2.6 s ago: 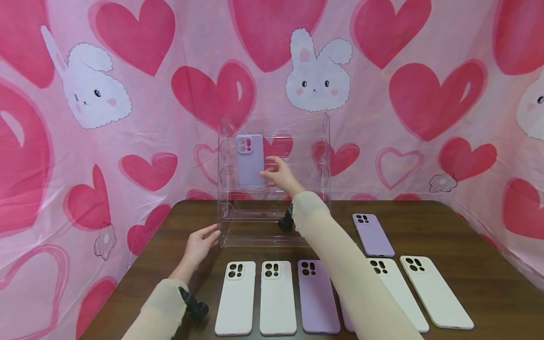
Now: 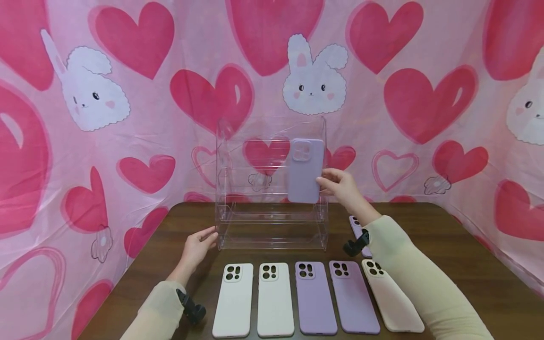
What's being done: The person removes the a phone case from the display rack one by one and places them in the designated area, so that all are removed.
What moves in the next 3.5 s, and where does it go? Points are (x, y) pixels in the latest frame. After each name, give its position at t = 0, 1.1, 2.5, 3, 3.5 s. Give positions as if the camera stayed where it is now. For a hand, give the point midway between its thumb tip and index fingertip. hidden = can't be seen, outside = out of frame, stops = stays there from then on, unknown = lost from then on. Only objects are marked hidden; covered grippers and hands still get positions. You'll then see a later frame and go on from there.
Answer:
purple phone case: (305, 171) (382, 186) hidden hidden (397, 235)
right hand: (319, 177) (398, 192) unknown

